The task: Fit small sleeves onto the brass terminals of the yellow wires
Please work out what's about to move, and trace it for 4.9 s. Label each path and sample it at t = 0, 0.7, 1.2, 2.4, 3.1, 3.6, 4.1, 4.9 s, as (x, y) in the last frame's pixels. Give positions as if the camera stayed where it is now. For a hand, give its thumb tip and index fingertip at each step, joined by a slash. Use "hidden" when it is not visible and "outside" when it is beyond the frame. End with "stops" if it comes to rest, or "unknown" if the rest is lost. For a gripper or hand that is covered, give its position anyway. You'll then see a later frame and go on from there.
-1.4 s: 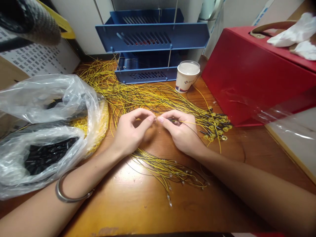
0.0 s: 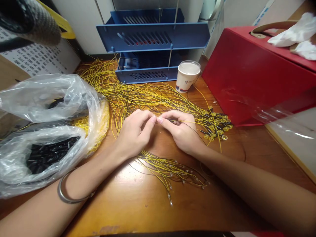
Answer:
yellow and black wire pair: (170, 119) (161, 112) (163, 123) (146, 116) (146, 115) (147, 130) (148, 122) (144, 121)
left hand: (156, 119)/(155, 126) (139, 103)/(141, 114) (157, 116)/(151, 142) (130, 90)/(131, 115) (126, 94)/(124, 117) (139, 136)/(154, 132) (151, 112)/(147, 134) (152, 113)/(146, 134)
right hand: (158, 119)/(158, 121) (162, 112)/(162, 114) (154, 125)/(154, 125) (165, 113)/(165, 113) (164, 118)/(164, 117) (158, 121)/(162, 119) (156, 123)/(156, 122) (157, 122)/(158, 121)

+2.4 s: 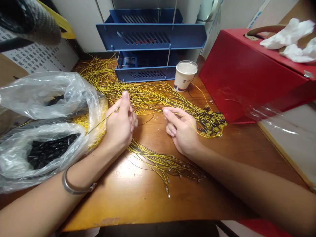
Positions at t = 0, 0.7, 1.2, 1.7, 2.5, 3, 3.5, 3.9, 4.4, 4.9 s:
yellow and black wire pair: (146, 113) (146, 113) (146, 126) (148, 119) (143, 118) (139, 117) (139, 119) stops
left hand: (130, 88)/(131, 112) (127, 92)/(124, 114) (140, 130)/(153, 129) (150, 109)/(147, 131) (151, 111)/(145, 131) (148, 107)/(141, 130) (150, 110)/(143, 133) (155, 113)/(147, 133) (154, 112)/(148, 130) (155, 113)/(147, 133)
right hand: (163, 111)/(163, 111) (163, 115)/(162, 115) (157, 118)/(160, 117) (154, 120)/(155, 119) (156, 119)/(157, 118) (155, 119)/(156, 119) (153, 121)/(154, 120) (154, 121)/(154, 119) (153, 121)/(154, 120) (152, 123)/(154, 119)

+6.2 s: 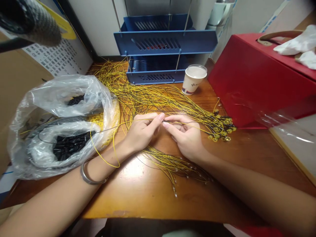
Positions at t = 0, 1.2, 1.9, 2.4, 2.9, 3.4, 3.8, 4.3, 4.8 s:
yellow and black wire pair: (146, 120) (142, 117) (138, 117) (138, 122) (136, 121) (133, 112) (137, 119) (140, 124) (144, 130)
small black sleeve: (164, 121) (164, 120) (165, 120) (167, 121) (166, 121) (167, 120) (166, 119) (168, 119) (172, 125)
left hand: (163, 115)/(156, 133) (163, 111)/(156, 133) (160, 107)/(153, 131) (167, 114)/(159, 133) (163, 110)/(156, 130) (155, 102)/(153, 123) (164, 112)/(159, 132) (166, 115)/(161, 131) (171, 122)/(168, 133)
right hand: (162, 124)/(163, 121) (162, 123)/(164, 121) (162, 124)/(164, 122) (163, 124)/(165, 122) (163, 124)/(165, 122) (164, 121)/(166, 120) (165, 121)/(166, 119) (214, 109)/(207, 110) (230, 133)/(221, 142)

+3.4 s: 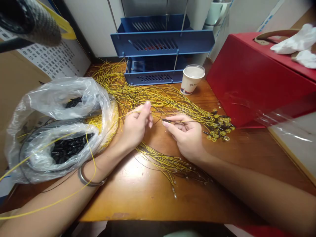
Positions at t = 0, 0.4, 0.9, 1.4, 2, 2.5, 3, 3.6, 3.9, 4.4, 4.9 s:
yellow and black wire pair: (131, 114) (135, 121) (138, 125) (142, 131) (143, 132) (145, 135) (146, 138) (147, 138) (147, 137) (144, 132) (138, 123)
small black sleeve: (165, 120) (164, 120) (167, 120) (171, 126) (171, 127) (174, 129) (175, 131) (178, 133) (177, 133) (174, 128) (169, 122)
left hand: (153, 104)/(151, 125) (162, 114)/(157, 133) (164, 115)/(160, 132) (169, 122)/(166, 134) (170, 124)/(169, 131) (172, 127)/(173, 131) (173, 129)/(175, 132) (175, 130)/(177, 135) (175, 129)/(176, 135) (172, 123)/(171, 134) (166, 114)/(166, 130)
right hand: (163, 122)/(164, 121) (163, 122)/(164, 120) (212, 109)/(205, 110) (228, 133)/(219, 142) (225, 128)/(224, 122) (226, 131)/(225, 123) (226, 130)/(227, 124) (220, 127)/(222, 125) (223, 127)/(229, 127) (231, 120)/(238, 121) (163, 134)/(165, 129)

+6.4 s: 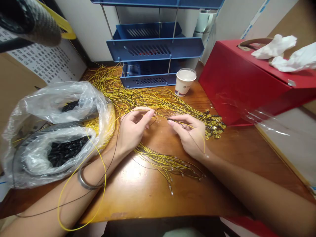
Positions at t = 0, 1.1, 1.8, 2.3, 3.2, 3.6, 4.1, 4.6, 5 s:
yellow and black wire pair: (128, 113) (127, 118) (127, 119) stops
small black sleeve: (171, 119) (167, 122) stops
left hand: (155, 112)/(155, 115) (159, 119)/(159, 121) (161, 123)/(162, 121) (162, 123)/(161, 123) (163, 125)/(161, 124) (163, 125)/(162, 124) (161, 123)/(160, 125) (160, 122)/(159, 124) (160, 120)/(159, 121)
right hand: (168, 122)/(168, 120) (165, 125)/(164, 122) (165, 125)/(164, 122) (164, 127)/(164, 123) (164, 127)/(163, 123) (163, 127)/(162, 123) (162, 128)/(162, 124) (163, 127)/(162, 124) (164, 126)/(163, 123)

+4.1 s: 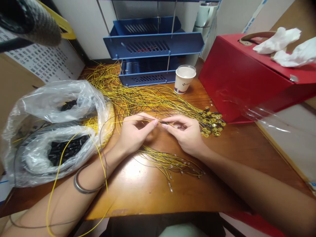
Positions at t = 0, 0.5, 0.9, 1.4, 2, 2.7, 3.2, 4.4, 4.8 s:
left hand: (160, 121)/(159, 123) (158, 120)/(158, 122) (158, 118)/(157, 119) (155, 115)/(154, 116) (159, 119)/(158, 121) (160, 119)/(157, 121) (161, 120)/(158, 121) (161, 121)/(159, 120) (163, 122)/(162, 121)
right hand: (161, 126)/(161, 122) (162, 125)/(161, 122) (163, 124)/(162, 121) (164, 123)/(163, 120) (163, 124)/(162, 122) (162, 125)/(162, 122) (162, 125)/(162, 123) (166, 120)/(165, 121) (165, 121)/(165, 122)

